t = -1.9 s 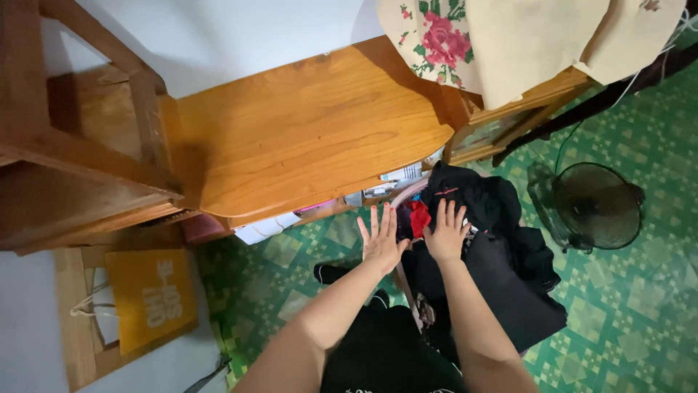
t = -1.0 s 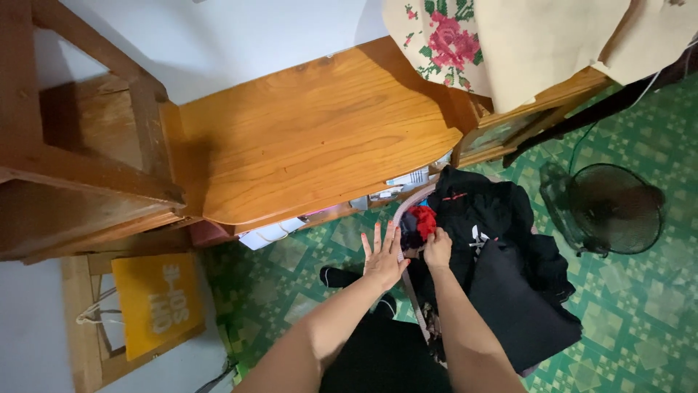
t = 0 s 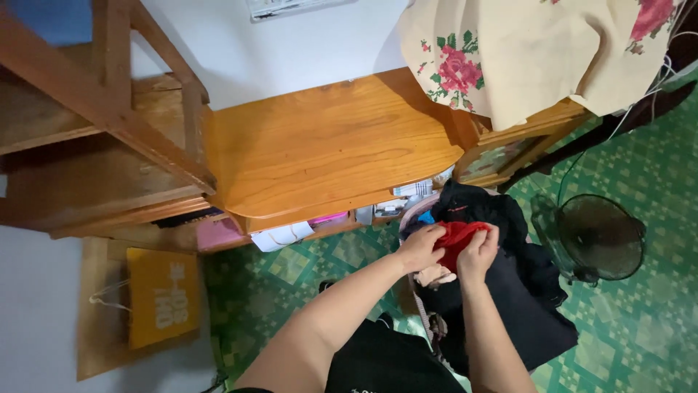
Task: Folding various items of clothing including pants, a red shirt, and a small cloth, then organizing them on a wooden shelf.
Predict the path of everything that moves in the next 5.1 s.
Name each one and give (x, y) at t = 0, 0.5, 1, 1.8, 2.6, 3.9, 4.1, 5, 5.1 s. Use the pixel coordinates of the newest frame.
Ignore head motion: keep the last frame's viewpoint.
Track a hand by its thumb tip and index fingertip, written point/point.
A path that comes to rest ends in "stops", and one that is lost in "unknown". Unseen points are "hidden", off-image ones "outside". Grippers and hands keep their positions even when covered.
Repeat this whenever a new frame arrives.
red T-shirt: (457, 240) (474, 239) (470, 236) (514, 190) (432, 196) (383, 47) (327, 121) (336, 128) (330, 131)
left hand: (446, 253)/(448, 237) (455, 215)/(461, 214) (467, 235)/(451, 234) (475, 253)/(459, 207) (361, 199)/(350, 176) (241, 116)/(236, 99) (265, 164)/(267, 152) (258, 155)/(263, 146) (273, 152)/(278, 142)
right hand: (488, 227)/(477, 228) (527, 219)/(512, 224) (525, 196)/(512, 197) (548, 187)/(559, 166) (553, 160)/(557, 138) (423, 35)/(443, 13) (405, 127)/(410, 105) (424, 121)/(417, 106) (399, 134)/(390, 115)

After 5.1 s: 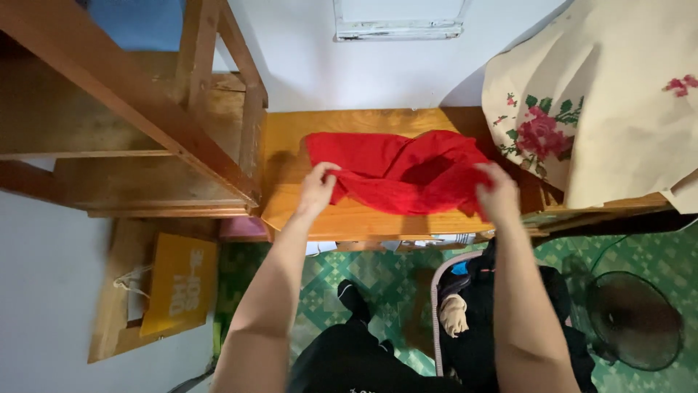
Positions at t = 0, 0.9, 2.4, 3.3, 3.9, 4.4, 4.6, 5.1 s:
red T-shirt: (401, 172) (440, 209) (430, 250) (411, 242) (413, 130) (379, 206) (371, 202) (380, 192)
left hand: (332, 178)/(340, 168) (405, 227)/(405, 214) (255, 205)/(246, 182) (176, 165)/(191, 138) (206, 44)/(223, 11) (271, 258)/(291, 243) (280, 251)/(298, 244) (294, 163)/(296, 156)
right hand: (477, 193)/(473, 171) (403, 231)/(417, 218) (658, 216)/(688, 227) outside outside (522, 257)/(514, 251) (499, 248)/(492, 246) (471, 149)/(473, 144)

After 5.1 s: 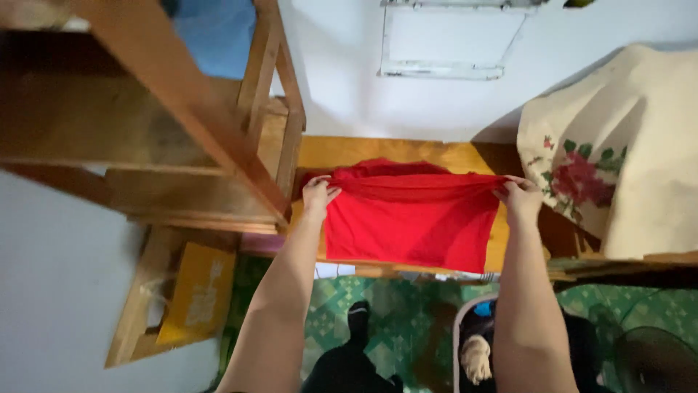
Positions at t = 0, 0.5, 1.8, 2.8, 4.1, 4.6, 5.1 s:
red T-shirt: (409, 215) (401, 200) (431, 240) (437, 242) (415, 198) (410, 215) (415, 208)
left hand: (328, 180)/(329, 174) (341, 214)/(325, 206) (291, 174)/(293, 169) (303, 206)/(304, 191) (324, 218)/(334, 219) (341, 197)/(338, 195) (397, 191)/(391, 176)
right hand: (503, 181)/(504, 176) (462, 231)/(481, 229) (606, 202)/(608, 198) (605, 211)/(603, 203) (488, 261)/(479, 258) (467, 241)/(466, 240) (434, 211)/(441, 198)

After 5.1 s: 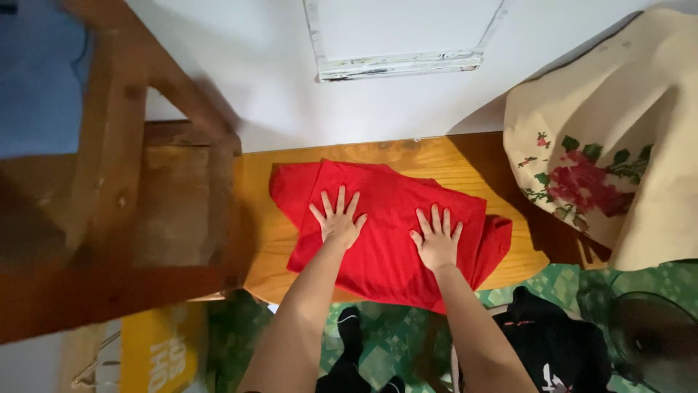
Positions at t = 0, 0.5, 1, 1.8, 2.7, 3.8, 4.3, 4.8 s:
red T-shirt: (389, 229) (395, 225) (393, 227) (382, 227) (383, 222) (378, 225) (379, 242) (379, 253)
left hand: (366, 214)/(357, 195) (395, 236)/(384, 211) (378, 224)/(382, 202) (342, 272)/(350, 262) (326, 239)/(322, 242) (344, 276)/(342, 244) (328, 330)/(336, 333) (325, 344)/(337, 342)
right hand: (412, 229)/(417, 210) (411, 220)/(411, 204) (416, 245)/(413, 229) (429, 281)/(422, 277) (433, 238)/(436, 241) (423, 276)/(420, 243) (437, 323)/(434, 322) (435, 334)/(431, 327)

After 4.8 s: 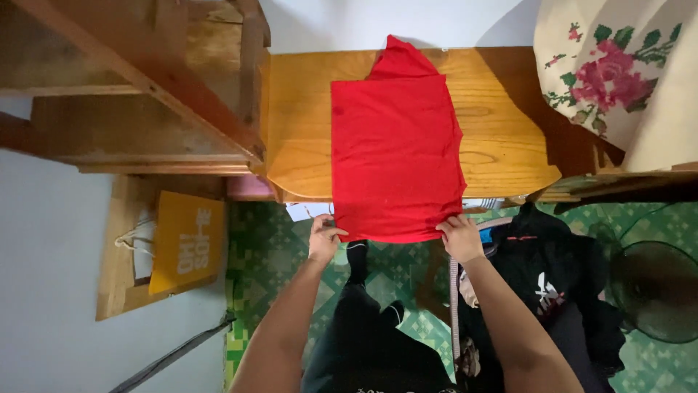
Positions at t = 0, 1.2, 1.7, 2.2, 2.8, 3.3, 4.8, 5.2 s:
red T-shirt: (396, 153) (396, 116) (398, 111) stops
left hand: (338, 232)/(349, 230) (372, 167)/(374, 150) (389, 167)/(380, 141) stops
right hand: (441, 234)/(438, 227) (430, 172)/(424, 162) (438, 156)/(444, 149) (435, 156)/(436, 151) (426, 160)/(437, 153) (434, 158)/(439, 152) (439, 172)/(427, 158) (438, 174)/(429, 162)

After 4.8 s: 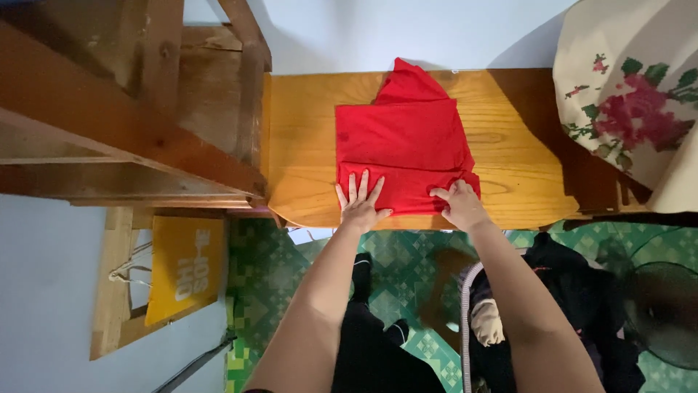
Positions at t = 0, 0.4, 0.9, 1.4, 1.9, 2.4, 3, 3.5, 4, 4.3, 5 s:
left hand: (392, 208)/(382, 177) (392, 208)/(382, 177) (391, 208)/(381, 177) (391, 208)/(381, 176) (391, 207)/(380, 175) (393, 212)/(381, 176) (351, 204)/(357, 199) (336, 158)/(338, 164) (351, 191)/(337, 189) (348, 188)/(339, 186) (343, 197)/(341, 199)
right hand: (443, 209)/(431, 194) (443, 211)/(432, 198) (442, 212)/(438, 202) (426, 199)/(426, 189) (419, 187)/(423, 166) (418, 178)/(415, 173) (469, 200)/(491, 192) (476, 161)/(484, 147) (442, 178)/(462, 157) (439, 171)/(458, 160) (467, 194)/(467, 200)

